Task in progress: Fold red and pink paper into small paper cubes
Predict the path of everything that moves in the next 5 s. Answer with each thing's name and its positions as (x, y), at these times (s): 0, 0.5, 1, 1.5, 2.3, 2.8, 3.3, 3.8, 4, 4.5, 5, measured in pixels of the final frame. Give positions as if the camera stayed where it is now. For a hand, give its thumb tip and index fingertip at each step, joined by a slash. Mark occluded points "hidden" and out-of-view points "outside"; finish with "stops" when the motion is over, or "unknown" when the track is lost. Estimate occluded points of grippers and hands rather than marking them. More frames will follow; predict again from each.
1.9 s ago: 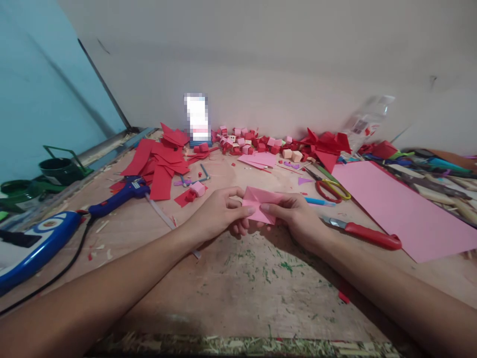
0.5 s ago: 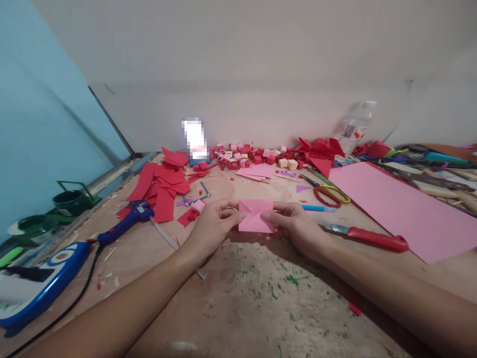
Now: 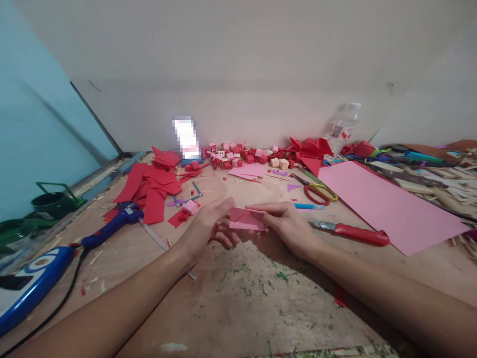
small folded pink paper: (246, 219) (249, 210) (242, 211) (247, 217) (245, 222) (254, 206) (253, 208) (247, 204) (250, 213) (250, 212) (249, 216)
left hand: (236, 203)/(239, 217) (238, 209)/(240, 197) (228, 204)/(239, 188) (243, 211)/(241, 204) (240, 207)/(237, 219) (254, 226)/(252, 226) (246, 223)/(242, 219) (231, 214)/(235, 219) (233, 218)/(238, 223) (237, 209)/(241, 216) (236, 213)/(240, 216)
right hand: (253, 217)/(242, 213) (257, 210)/(241, 216) (250, 209)/(239, 218) (238, 223)/(239, 231) (239, 232)/(235, 238) (247, 218)/(245, 220) (247, 219)/(244, 221) (261, 196)/(263, 193) (251, 211)/(249, 210) (252, 210)/(250, 211) (250, 215)/(246, 214)

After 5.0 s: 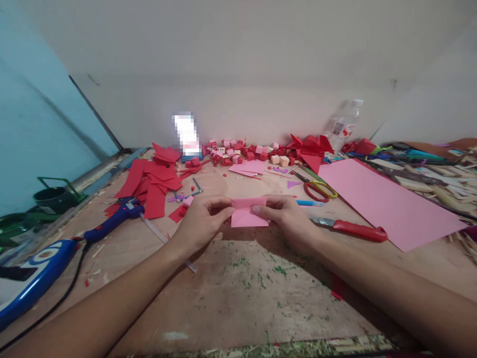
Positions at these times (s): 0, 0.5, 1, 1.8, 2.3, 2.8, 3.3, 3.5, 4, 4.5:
small folded pink paper: (249, 212) (247, 214) (246, 216) (250, 224) (245, 227) (245, 229) (244, 227) (246, 221) (247, 211) (246, 212)
left hand: (236, 209)/(240, 212) (239, 202)/(238, 209) (237, 203)/(243, 194) (244, 215)/(245, 219) (246, 212)/(246, 222) (244, 214)/(245, 224) (244, 209)/(245, 219) (242, 205)/(242, 214) (247, 211)/(244, 223) (245, 209)/(242, 220)
right hand: (250, 210)/(246, 210) (253, 212)/(243, 207) (242, 225)/(237, 225) (243, 217)/(246, 227) (249, 214)/(246, 210) (252, 213)/(252, 216) (246, 213)/(248, 223) (244, 218)/(251, 231) (242, 217)/(248, 229) (240, 223)/(243, 233)

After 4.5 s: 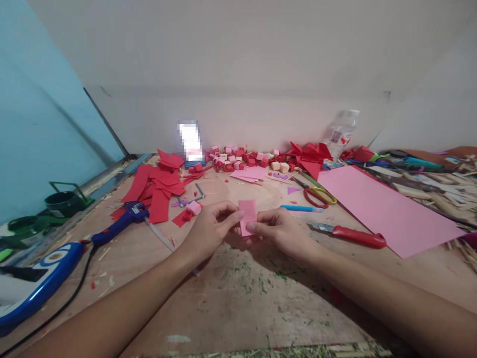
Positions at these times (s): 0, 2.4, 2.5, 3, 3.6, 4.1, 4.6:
small folded pink paper: (247, 217) hidden (254, 206) (250, 218) (241, 216) (248, 214) (247, 217)
left hand: (246, 214)/(244, 225) (270, 169)/(267, 196) (240, 180)/(241, 199) (248, 217)/(247, 226) (247, 218)/(239, 217) (247, 213)/(244, 214) (246, 214)/(243, 215)

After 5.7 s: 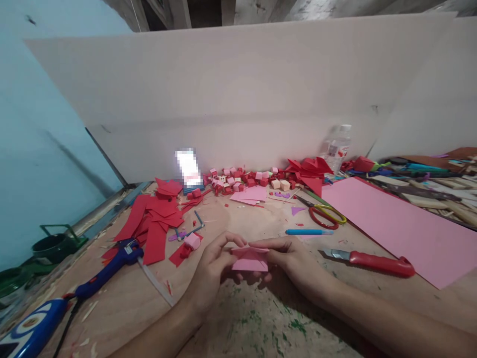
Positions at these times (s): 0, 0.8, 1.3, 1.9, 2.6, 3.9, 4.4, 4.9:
small folded pink paper: (250, 260) (250, 256) (257, 263) (255, 271) (249, 265) (245, 245) (252, 252) (253, 253)
left hand: (244, 255)/(244, 249) (250, 251)/(238, 230) (258, 254)/(259, 261) (252, 250)/(254, 265) (251, 246)/(251, 263) (245, 241)/(243, 259) (260, 260)/(251, 268) (249, 247)/(249, 252)
right hand: (251, 255)/(240, 254) (248, 264)/(248, 271) (251, 253)/(249, 258) (251, 257)/(255, 273) (246, 269)/(255, 291) (254, 250)/(259, 267) (246, 269)/(238, 270) (253, 258)/(255, 269)

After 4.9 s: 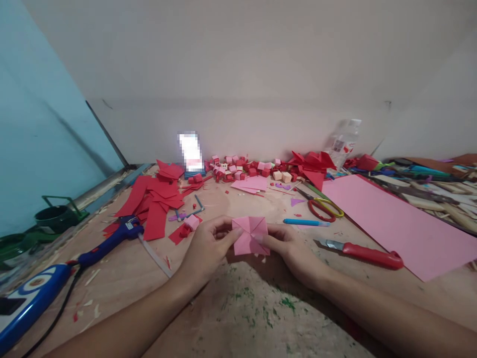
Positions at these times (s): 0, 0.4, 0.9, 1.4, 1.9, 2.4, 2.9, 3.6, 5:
left hand: (247, 230)/(247, 235) (248, 234)/(251, 238) (252, 241)/(245, 220) (252, 250)/(252, 250) (252, 251)/(255, 242) (254, 235)/(256, 239) (263, 249)/(253, 248) (253, 237)/(251, 235) (248, 232)/(247, 228)
right hand: (250, 239)/(251, 251) (251, 236)/(250, 245) (251, 234)/(254, 245) (251, 234)/(252, 245) (252, 230)/(244, 235) (251, 235)/(251, 244) (251, 233)/(250, 234) (253, 235)/(250, 240) (253, 236)/(251, 240)

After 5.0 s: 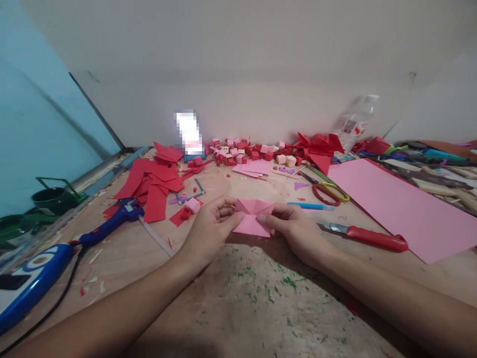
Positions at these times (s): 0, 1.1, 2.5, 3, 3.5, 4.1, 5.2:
small folded pink paper: (253, 217) (250, 219) (256, 236) (250, 223) (251, 219) (251, 218) (256, 220)
left hand: (250, 214)/(249, 210) (250, 213)/(247, 207) (250, 218)/(250, 236) (247, 210)/(244, 213) (255, 228)/(252, 209) (249, 207)/(250, 221) (258, 217)/(253, 231)
right hand: (256, 218)/(253, 223) (260, 219)/(249, 213) (253, 226)/(253, 236) (252, 217)/(255, 233) (257, 210)/(255, 221) (256, 213)/(252, 218) (257, 213)/(259, 227)

